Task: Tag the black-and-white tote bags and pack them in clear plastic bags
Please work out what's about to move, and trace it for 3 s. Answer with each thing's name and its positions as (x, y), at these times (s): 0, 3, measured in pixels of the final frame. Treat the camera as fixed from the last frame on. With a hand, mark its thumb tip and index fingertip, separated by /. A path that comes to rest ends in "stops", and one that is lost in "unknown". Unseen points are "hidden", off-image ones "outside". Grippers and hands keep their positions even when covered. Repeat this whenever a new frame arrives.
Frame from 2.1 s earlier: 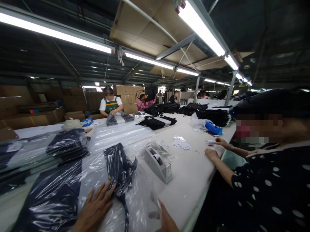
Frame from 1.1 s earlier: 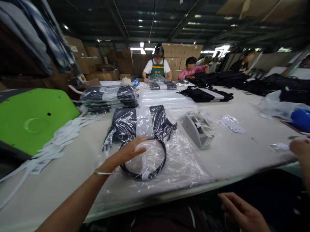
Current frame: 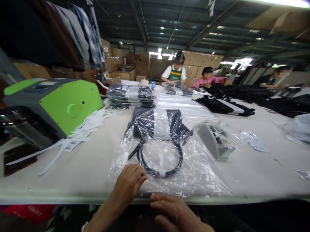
left hand: (144, 175)/(144, 178) (131, 159)/(129, 148)
right hand: (159, 221)/(151, 206) (143, 141)/(143, 132)

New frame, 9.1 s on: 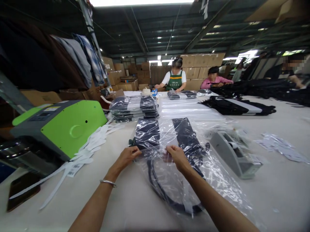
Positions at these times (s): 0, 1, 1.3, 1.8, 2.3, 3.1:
left hand: (141, 151)/(138, 156) (158, 153)/(157, 153) (162, 160)/(164, 154) stops
right hand: (165, 148)/(166, 151) (166, 154)/(169, 158) (197, 151)/(197, 155) (251, 153)/(248, 159) (264, 163)/(268, 168) (172, 156)/(171, 148)

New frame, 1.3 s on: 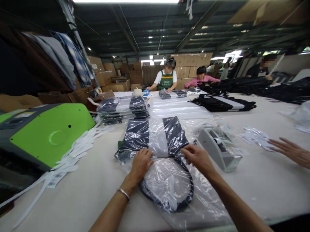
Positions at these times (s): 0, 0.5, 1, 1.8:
right hand: (182, 150)/(183, 154) (231, 148)/(229, 153) (242, 156)/(245, 160) (159, 157)/(158, 149)

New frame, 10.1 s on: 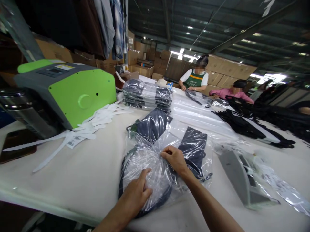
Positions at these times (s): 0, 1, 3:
left hand: (147, 190)/(150, 170) (159, 151)/(159, 151) (159, 151)/(156, 151)
right hand: (162, 153)/(163, 155) (162, 154)/(163, 154) (284, 214)/(288, 223)

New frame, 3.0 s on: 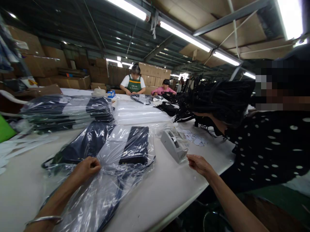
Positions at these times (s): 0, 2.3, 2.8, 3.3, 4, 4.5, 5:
black tote bag bundle in clear plastic bag: (104, 164) (106, 155) (104, 159) (105, 159) (108, 167) (102, 171) (102, 171)
right hand: (188, 155)/(191, 158) (104, 163)/(114, 139) (183, 142)/(185, 146) (186, 141)/(187, 143) (173, 161)/(177, 165) (99, 171)/(101, 168) (101, 168)/(94, 158)

